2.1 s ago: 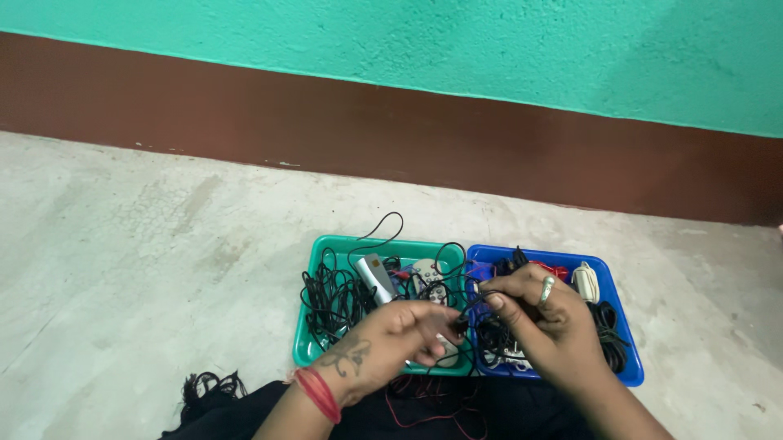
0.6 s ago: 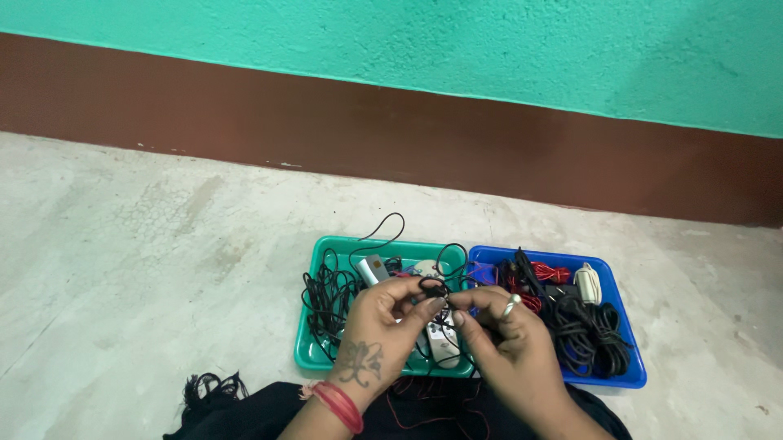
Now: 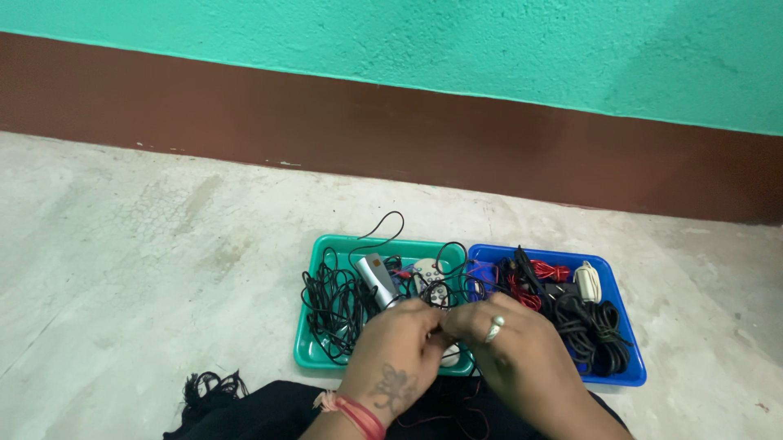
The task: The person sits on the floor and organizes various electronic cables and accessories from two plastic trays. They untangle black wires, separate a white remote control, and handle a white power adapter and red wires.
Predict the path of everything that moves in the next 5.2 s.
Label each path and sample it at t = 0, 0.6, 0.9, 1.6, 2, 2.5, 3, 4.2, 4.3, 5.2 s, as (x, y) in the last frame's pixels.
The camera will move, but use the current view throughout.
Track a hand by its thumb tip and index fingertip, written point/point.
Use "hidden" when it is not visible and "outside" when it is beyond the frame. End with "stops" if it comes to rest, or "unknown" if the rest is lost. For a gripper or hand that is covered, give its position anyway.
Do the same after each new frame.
thin black cable: (438, 328) (439, 313) (463, 329) (448, 301) (439, 308) (465, 319) (448, 297) (467, 298) (465, 301) (459, 306)
left hand: (442, 331)/(445, 324) (427, 315)/(431, 305) (442, 343)/(454, 340) (440, 307)/(437, 305) (431, 314)/(425, 318) (446, 336)/(451, 328) (439, 305)/(434, 295) (449, 326)/(443, 305) (442, 297)/(450, 330) (453, 310)/(460, 321)
right hand: (461, 336)/(454, 323) (470, 344)/(457, 331) (478, 325)/(473, 312) (457, 327)/(460, 315) (464, 339)/(450, 323) (474, 313)/(471, 302) (458, 318)/(459, 310) (480, 291)/(472, 320) (474, 307)/(459, 312) (467, 318)/(472, 337)

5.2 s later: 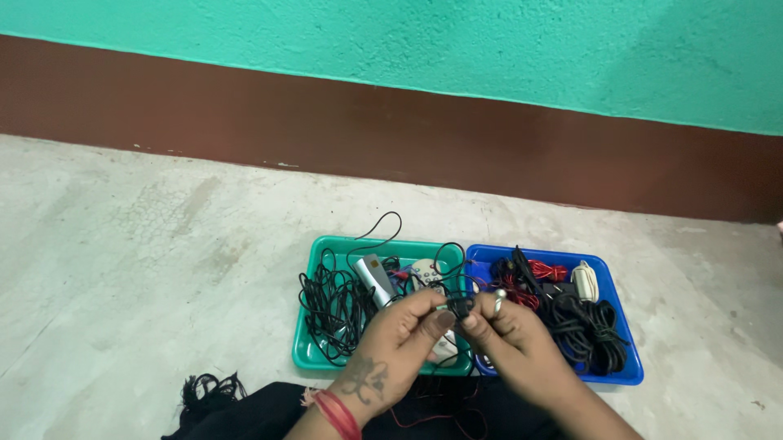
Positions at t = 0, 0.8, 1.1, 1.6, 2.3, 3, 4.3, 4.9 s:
thin black cable: (459, 308) (455, 321) (458, 332) (465, 327) (474, 345) (449, 314) (447, 316) (436, 322)
left hand: (452, 312)/(459, 323) (428, 293)/(443, 350) (443, 314)/(451, 358) (449, 315)/(458, 346) (467, 336)/(452, 347) (444, 307)/(430, 308) (422, 290)/(435, 346) (435, 326)/(422, 317)
right hand: (466, 320)/(472, 339) (463, 325)/(464, 340) (462, 340)/(463, 321) (468, 333)/(470, 328) (478, 320)/(480, 337) (455, 332)/(467, 346) (463, 323)/(467, 314) (457, 339)/(457, 331)

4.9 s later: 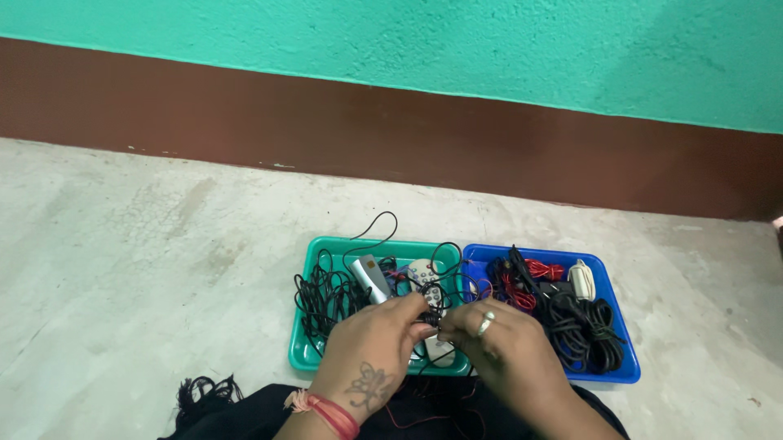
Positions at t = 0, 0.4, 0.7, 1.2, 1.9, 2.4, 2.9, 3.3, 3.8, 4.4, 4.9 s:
thin black cable: (431, 320) (429, 314) (441, 327) (441, 325) (317, 239) (439, 314) (442, 319) (439, 318) (438, 309) (443, 330) (456, 347)
left hand: (430, 324)/(418, 315) (425, 317)/(409, 317) (435, 334)/(434, 330) (447, 331)/(440, 328) (307, 228)/(339, 242) (434, 317)/(442, 320) (433, 315)/(448, 317) (435, 323)/(426, 313) (446, 317)/(427, 299) (435, 314)/(445, 341) (449, 338)/(447, 360)
right hand: (452, 337)/(452, 329) (453, 333)/(467, 332) (463, 326)/(485, 312) (456, 319)/(480, 306) (426, 382)/(419, 382) (448, 326)/(437, 304) (451, 343)/(449, 305) (450, 329)/(441, 308) (451, 316)/(438, 303) (458, 336)/(454, 321) (471, 332)/(463, 330)

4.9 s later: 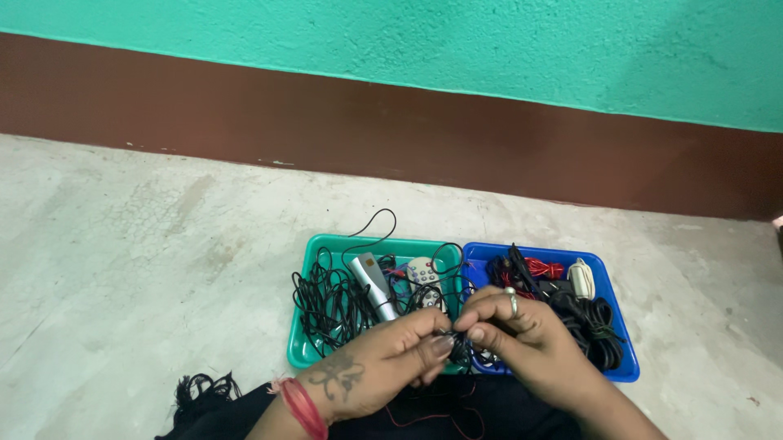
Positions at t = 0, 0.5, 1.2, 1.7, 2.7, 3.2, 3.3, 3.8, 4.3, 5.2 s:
thin black cable: (458, 347) (455, 326) (442, 309) (455, 311) (451, 345) (457, 364) (452, 375) (458, 390) (466, 395) (468, 409)
left hand: (450, 338)/(448, 360) (452, 332)/(444, 340) (438, 313)/(440, 320) (443, 310)/(426, 316) (453, 354)/(448, 346) (457, 374)/(449, 371) (454, 391)/(448, 381) (450, 388)/(453, 389) (458, 398)/(459, 389) (459, 399)/(472, 408)
right hand: (473, 331)/(464, 330) (473, 319)/(467, 313) (445, 336)/(438, 305) (461, 325)/(450, 302) (462, 358)/(444, 332) (464, 374)/(455, 359) (460, 387)/(451, 370) (467, 399)/(455, 382) (471, 400)/(459, 383) (479, 421)/(468, 398)

